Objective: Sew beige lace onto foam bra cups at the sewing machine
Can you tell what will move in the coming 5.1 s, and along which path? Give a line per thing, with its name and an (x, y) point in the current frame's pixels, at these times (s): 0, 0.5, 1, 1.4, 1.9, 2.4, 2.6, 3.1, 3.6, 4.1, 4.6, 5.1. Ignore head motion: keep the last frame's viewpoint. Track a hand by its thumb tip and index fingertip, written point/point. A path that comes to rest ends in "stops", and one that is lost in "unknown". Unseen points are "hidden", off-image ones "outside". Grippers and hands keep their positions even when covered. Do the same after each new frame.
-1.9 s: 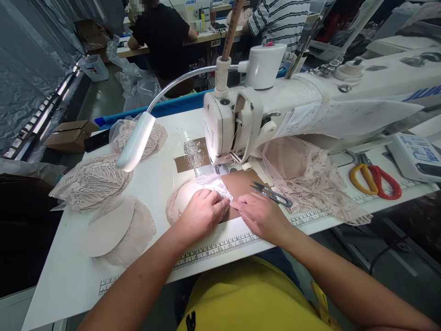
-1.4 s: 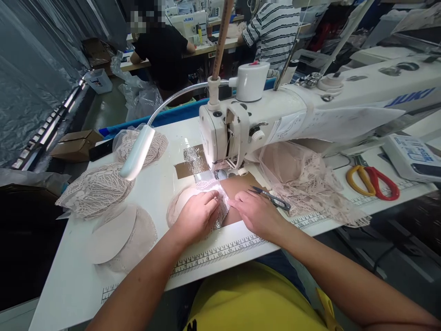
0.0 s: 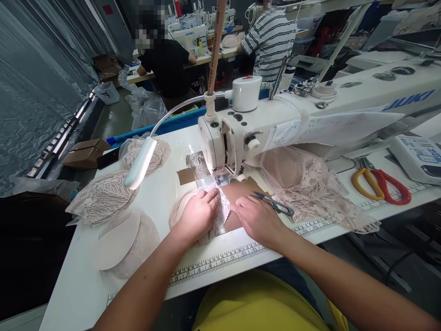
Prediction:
foam bra cup with beige lace: (200, 212) (199, 210) (193, 193) (190, 186) (189, 182) (199, 203) (202, 210) stops
left hand: (218, 204)/(221, 198) (209, 206)/(221, 192) (206, 193)/(216, 184) (208, 196)/(220, 188) (206, 189)/(218, 182) (206, 192)/(207, 190) (210, 196)/(212, 193) (217, 201)/(220, 193) (217, 199)/(218, 188) (216, 199)/(218, 193) (188, 188)/(184, 193) (199, 195)/(199, 190)
right hand: (239, 210)/(231, 211) (237, 208)/(231, 211) (229, 197)/(222, 198) (228, 195)/(220, 193) (228, 194)/(217, 190) (231, 190)/(223, 189) (232, 190)/(224, 190) (230, 192)/(222, 192) (227, 196)/(223, 198) (228, 198)/(232, 207) (225, 206)/(225, 209) (224, 215)/(225, 216)

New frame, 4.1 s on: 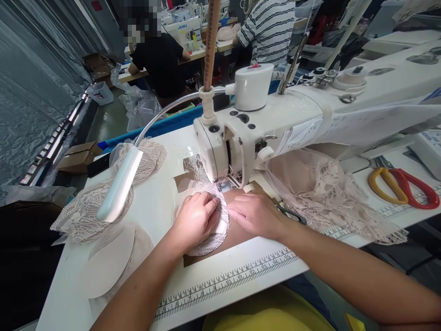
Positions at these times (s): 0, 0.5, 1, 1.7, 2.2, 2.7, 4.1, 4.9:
foam bra cup with beige lace: (204, 220) (204, 218) (202, 221) (202, 218) (203, 218) (201, 209) (196, 203) (195, 197)
left hand: (219, 210)/(220, 201) (187, 199)/(182, 203) (199, 208)/(199, 200) (202, 208)/(202, 201) (204, 209)/(205, 201) (198, 200)/(196, 191) (193, 204)/(191, 192) (203, 210)/(212, 208)
right hand: (231, 209)/(237, 217) (228, 218)/(228, 220) (228, 228)/(228, 228) (240, 209)/(231, 213) (233, 206)/(227, 208) (234, 202)/(223, 197) (234, 206)/(223, 201) (231, 206)/(223, 206)

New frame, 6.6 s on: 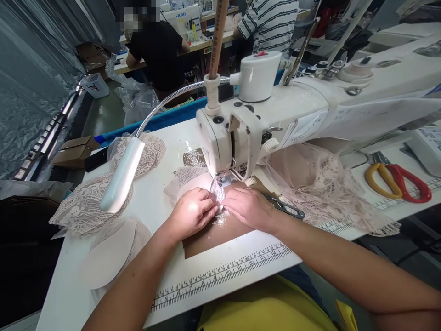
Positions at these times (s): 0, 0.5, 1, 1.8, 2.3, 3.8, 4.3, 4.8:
foam bra cup with beige lace: (194, 190) (192, 189) (189, 188) (190, 188) (188, 186) (169, 180) stops
foam bra cup with beige lace: (116, 253) (116, 253) (116, 253) (116, 253) (116, 253) outside (218, 236) (225, 234)
left hand: (219, 208)/(218, 208) (218, 205)/(223, 198) (219, 200)/(221, 188) (217, 205)/(223, 199) (218, 199)/(222, 189) (148, 281)/(144, 274) (201, 208)/(202, 190) (210, 196)/(214, 186)
right hand: (226, 203)/(227, 208) (234, 206)/(225, 205) (234, 198)/(224, 195) (235, 201)/(230, 203) (235, 196)/(224, 192) (233, 196)/(223, 193) (228, 217)/(233, 222) (229, 205)/(234, 212)

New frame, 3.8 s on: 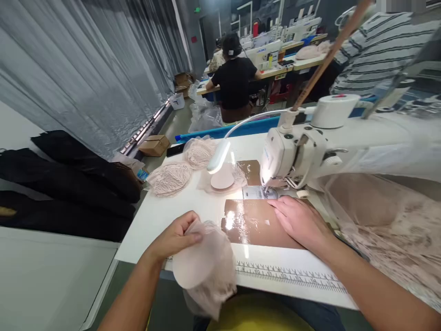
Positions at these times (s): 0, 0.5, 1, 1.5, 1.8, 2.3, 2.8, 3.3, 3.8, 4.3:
foam bra cup with beige lace: (205, 265) (257, 232) (263, 233) (261, 231) (260, 228) (255, 222) (254, 216) (253, 215) (249, 211) (249, 212)
left hand: (201, 232)/(196, 229) (245, 206)/(249, 193) (256, 199)/(262, 193) (267, 215)/(270, 209) (264, 215)/(267, 199) (261, 211)/(267, 195) (264, 215)/(268, 208) (262, 213)/(267, 207) (258, 207)/(263, 202) (258, 212)/(272, 208)
right hand: (278, 208)/(268, 202) (270, 222)/(274, 230) (273, 213)/(277, 222) (273, 213)/(274, 212) (272, 212)/(269, 205) (270, 208)/(268, 202) (283, 206)/(273, 205) (278, 209)/(275, 216) (280, 208)/(267, 204) (280, 206)/(270, 204)

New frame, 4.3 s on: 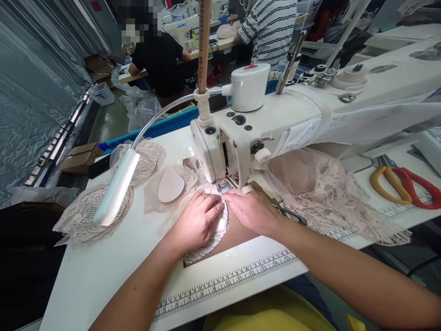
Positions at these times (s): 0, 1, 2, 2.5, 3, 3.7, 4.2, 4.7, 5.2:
foam bra cup with beige lace: (203, 223) (200, 215) (197, 205) (198, 203) (198, 199) (197, 195) stops
left hand: (214, 216)/(226, 206) (213, 209)/(224, 198) (211, 210)/(220, 198) (215, 209)/(222, 198) (218, 213)/(222, 199) (215, 214)/(213, 215) (209, 208)/(207, 219) (214, 219)/(223, 216) (215, 223)/(224, 218)
right hand: (233, 201)/(223, 201) (230, 201)/(223, 200) (231, 205)/(221, 204) (232, 202)/(223, 199) (232, 209)/(227, 211) (233, 218)/(225, 219) (233, 218)/(224, 218) (228, 231)/(223, 222) (234, 217)/(226, 218)

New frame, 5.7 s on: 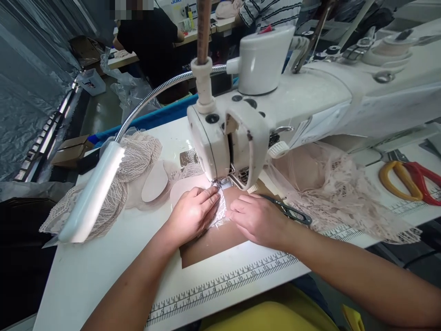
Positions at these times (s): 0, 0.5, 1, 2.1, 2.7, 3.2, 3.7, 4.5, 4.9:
foam bra cup with beige lace: (196, 195) (194, 194) (190, 184) (206, 213) (202, 204) (195, 196) (185, 188) (219, 258) (214, 252)
black metal thread snips: (290, 211) (290, 211) (290, 211) (290, 211) (290, 211) (290, 211) (290, 211) (273, 196) (283, 213)
left hand: (217, 208)/(223, 197) (213, 205)/(222, 194) (209, 199)/(218, 191) (221, 216)/(225, 201) (216, 209)/(222, 198) (211, 200)/(217, 189) (206, 195)/(207, 183) (216, 259)/(223, 230) (206, 224)/(204, 215)
right hand: (235, 216)/(231, 219) (237, 207)/(228, 207) (236, 199)/(223, 193) (234, 205)/(228, 206) (238, 211)/(234, 214) (235, 208)/(227, 207) (231, 202)/(219, 196) (284, 205)/(270, 198) (281, 218)/(269, 212)

